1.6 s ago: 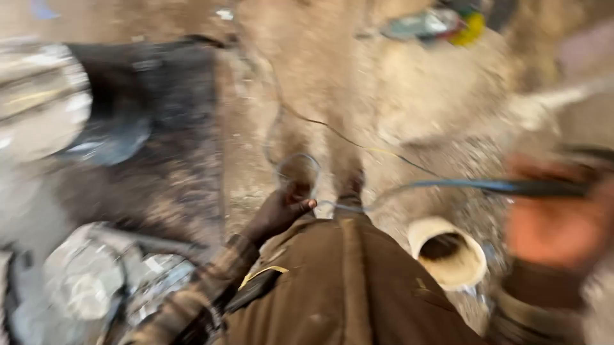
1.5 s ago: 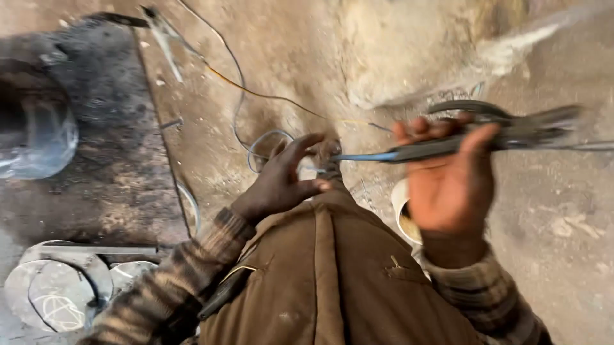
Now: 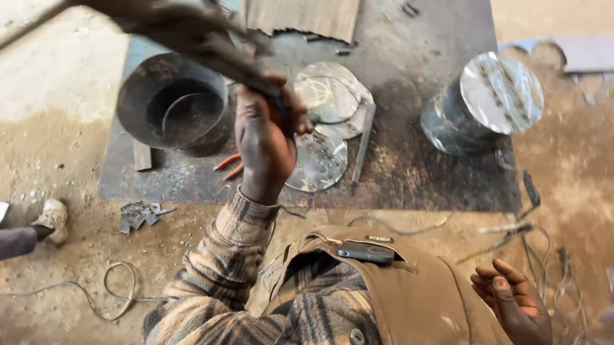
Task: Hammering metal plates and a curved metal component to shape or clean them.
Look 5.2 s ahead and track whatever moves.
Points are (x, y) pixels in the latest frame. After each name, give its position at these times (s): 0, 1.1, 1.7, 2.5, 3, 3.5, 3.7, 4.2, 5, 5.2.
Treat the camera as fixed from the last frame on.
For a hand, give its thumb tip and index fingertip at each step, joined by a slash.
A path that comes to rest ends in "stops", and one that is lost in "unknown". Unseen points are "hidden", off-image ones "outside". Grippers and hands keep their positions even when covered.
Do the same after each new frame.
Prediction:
claw hammer: hidden (281, 96) (262, 104) (457, 134) (567, 272) (581, 190) (599, 163) (577, 113) (546, 85) (580, 64)
welding electrode holder with blue cable: (201, 46) hidden (189, 122) hidden hidden hidden hidden hidden hidden hidden
left hand: (251, 103)/(285, 96) (224, 107)/(207, 110) (305, 111)/(295, 110) (420, 154)/(431, 139) (489, 217)/(509, 205) (493, 95)/(471, 86) (494, 68)/(469, 62) (490, 57)/(467, 60) (486, 81)/(464, 86) (484, 83)/(462, 87)
right hand: (503, 287)/(496, 267) (500, 280)/(494, 266) (501, 290)/(501, 277) (489, 236)/(494, 223) (578, 251)/(580, 243) (607, 189)/(601, 184) outside (609, 108)/(610, 94) (579, 89)/(576, 76) outside

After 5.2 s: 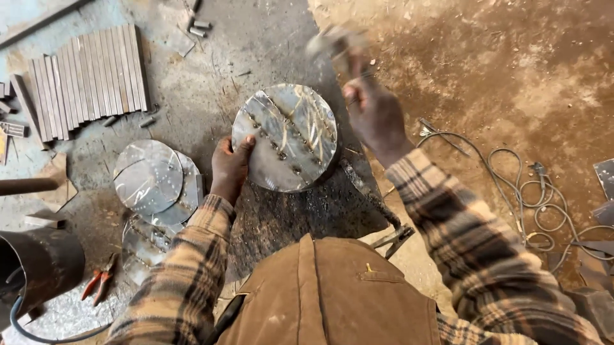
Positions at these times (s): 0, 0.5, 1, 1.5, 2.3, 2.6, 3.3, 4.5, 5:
claw hammer: (353, 65) (362, 141) (376, 195) (398, 177) (329, 91) (367, 126) (374, 208) (361, 106) (384, 175)
metal cylinder with welded round cap: (286, 138) (285, 139) (289, 135) (289, 133) (286, 138) (285, 140) (280, 150) (276, 151) (277, 155)
left hand: (257, 132)/(247, 137) (254, 134)/(247, 137) (251, 99)/(250, 104) (263, 188)/(256, 188) (259, 152)/(242, 146) (238, 160)/(240, 159) (240, 119)/(241, 121) (305, 144)/(272, 109) (284, 147)/(253, 112)
right hand: (357, 83)/(364, 50) (362, 141)/(369, 127) (373, 199)/(375, 176) (395, 184)/(403, 159) (337, 97)/(333, 70) (364, 125)/(366, 113) (371, 217)/(372, 193) (358, 137)/(359, 111) (376, 188)/(384, 160)

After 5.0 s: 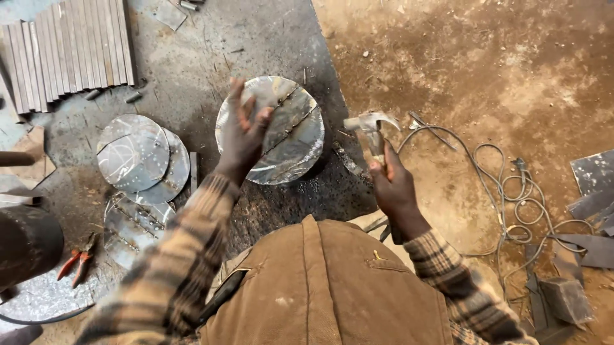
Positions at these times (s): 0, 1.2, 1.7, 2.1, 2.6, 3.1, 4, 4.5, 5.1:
claw hammer: (378, 153) (339, 93) (359, 177) (392, 227) (383, 220) (377, 127) (357, 174) (385, 197) (341, 129)
metal cylinder with welded round cap: (271, 130) (279, 129) (268, 148) (267, 137) (267, 137) (274, 134) (271, 140) (270, 137) (270, 132)
left hand: (279, 120)/(248, 84) (238, 163)/(231, 164) (150, 124)/(200, 115) (179, 248)/(190, 252) (239, 194)/(245, 184) (276, 196)/(254, 183) (257, 187)/(255, 181) (222, 210)/(220, 191) (199, 169)/(233, 148)
right hand: (370, 165)/(378, 139) (331, 117)/(336, 95) (355, 188)/(364, 162) (385, 233)/(393, 210) (373, 227)/(380, 203) (381, 149)/(399, 120) (350, 184)/(359, 159) (381, 199)/(388, 176) (337, 122)/(337, 122)

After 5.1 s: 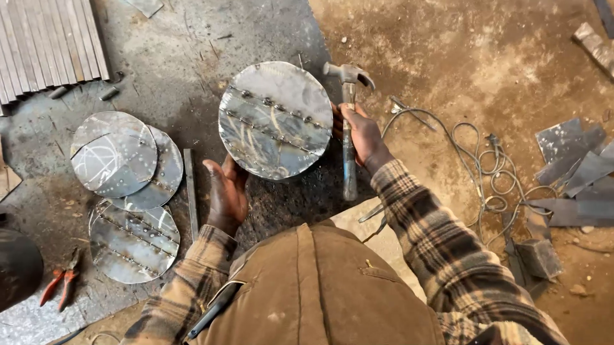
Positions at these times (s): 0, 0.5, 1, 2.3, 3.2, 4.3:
claw hammer: (348, 113) (371, 161) (476, 122) (415, 147) (354, 137) (430, 148)
metal cylinder with welded round cap: (276, 121) (281, 130) (284, 132) (283, 133) (275, 142) (287, 148)
left hand: (203, 166)/(235, 142) (198, 142)/(231, 130) (263, 177)/(253, 164) (275, 182)/(254, 160) (245, 180)/(223, 149) (285, 206)/(271, 163)
right hand: (346, 106)/(342, 106) (370, 159)/(364, 159) (432, 137)/(428, 133) (395, 154)/(396, 157) (353, 133)/(341, 130) (407, 155)/(403, 144)

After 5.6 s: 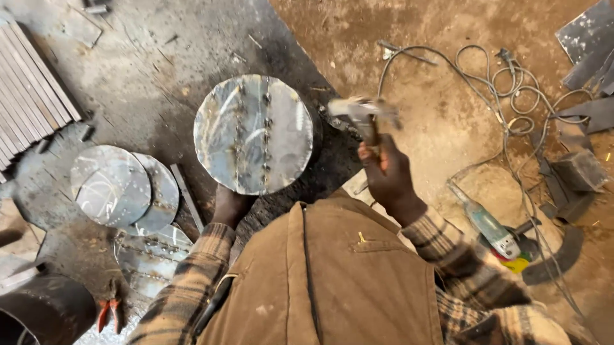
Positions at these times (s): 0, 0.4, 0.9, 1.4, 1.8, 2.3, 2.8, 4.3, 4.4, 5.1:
claw hammer: (371, 142) (332, 99) (325, 51) (329, 21) (300, 68) (333, 123) (358, 120) (332, 102) (357, 89) (311, 41)
metal cylinder with welded round cap: (256, 135) (256, 137) (256, 132) (258, 136) (259, 138) (258, 137) (245, 112) (245, 129) (249, 115) (251, 116)
left hand: (278, 199)/(254, 164) (276, 194)/(249, 161) (273, 191)/(244, 162) (272, 188)/(241, 161) (274, 186)/(240, 162) (263, 183)/(229, 155) (255, 177)/(223, 143) (263, 166)/(233, 141) (262, 171)/(234, 149) (266, 169)/(222, 147)
right hand: (361, 150)/(362, 151) (328, 116)/(344, 93) (325, 85)/(330, 54) (334, 50)/outside (307, 87)/(308, 74) (327, 115)/(320, 110) (358, 122)/(353, 111) (338, 115)/(340, 104) (349, 116)/(354, 109) (328, 68)/(326, 45)

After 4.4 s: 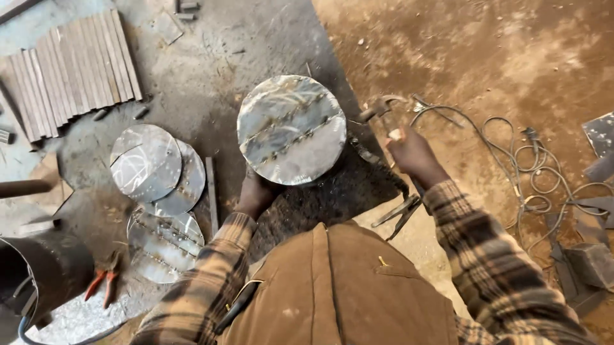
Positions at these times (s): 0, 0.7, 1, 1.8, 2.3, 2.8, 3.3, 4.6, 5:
claw hammer: (393, 129) (366, 80) (344, 93) (392, 170) (367, 129) (362, 191) (431, 176) (430, 202) (359, 221)
metal cylinder with welded round cap: (292, 130) (290, 133) (290, 139) (291, 139) (288, 139) (290, 155) (286, 152) stops
left hand: (291, 182)/(269, 157) (292, 183)/(256, 154) (293, 182)/(259, 153) (290, 196)/(254, 162) (289, 192)/(261, 174) (256, 148)/(258, 126) (242, 158)/(248, 145) (241, 154)/(248, 149) (233, 161)/(238, 155)
right hand: (381, 151)/(386, 146) (375, 105)/(377, 86) (357, 89)/(373, 53) (375, 171)/(380, 174) (358, 133)/(357, 132) (354, 192)/(352, 191) (405, 188)/(403, 177) (397, 198)/(401, 195) (351, 226)/(359, 232)

